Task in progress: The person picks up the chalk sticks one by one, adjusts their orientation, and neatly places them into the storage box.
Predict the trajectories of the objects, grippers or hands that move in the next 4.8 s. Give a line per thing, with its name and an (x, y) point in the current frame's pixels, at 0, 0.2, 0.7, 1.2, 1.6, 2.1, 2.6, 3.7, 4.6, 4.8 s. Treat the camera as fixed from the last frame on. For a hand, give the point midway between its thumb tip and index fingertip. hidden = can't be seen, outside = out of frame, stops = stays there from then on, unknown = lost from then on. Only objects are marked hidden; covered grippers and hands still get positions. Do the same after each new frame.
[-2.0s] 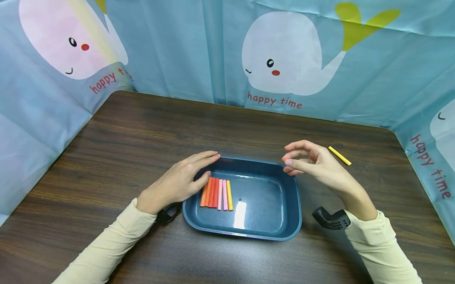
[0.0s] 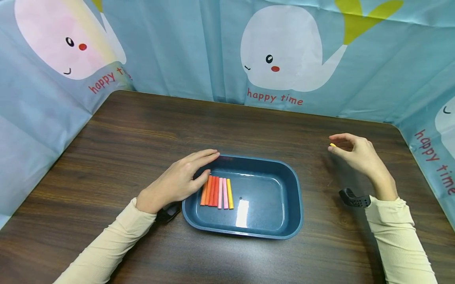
yellow chalk stick: (333, 146) (333, 146) (337, 149) (336, 153) (334, 151) (331, 149) (325, 148) (300, 155) (272, 172) (267, 174)
right hand: (327, 143) (330, 145) (331, 148) (334, 152) (332, 151) (326, 146) (320, 143) (299, 144) (264, 162) (259, 165)

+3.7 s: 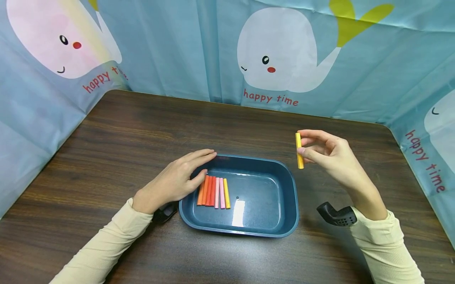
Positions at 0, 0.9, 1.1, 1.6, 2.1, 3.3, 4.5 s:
yellow chalk stick: (299, 151) (268, 169) (263, 171) (253, 176) (239, 181) (234, 192) (233, 193)
right hand: (295, 143) (261, 162) (256, 165) (243, 169) (229, 174) (225, 186) (224, 187)

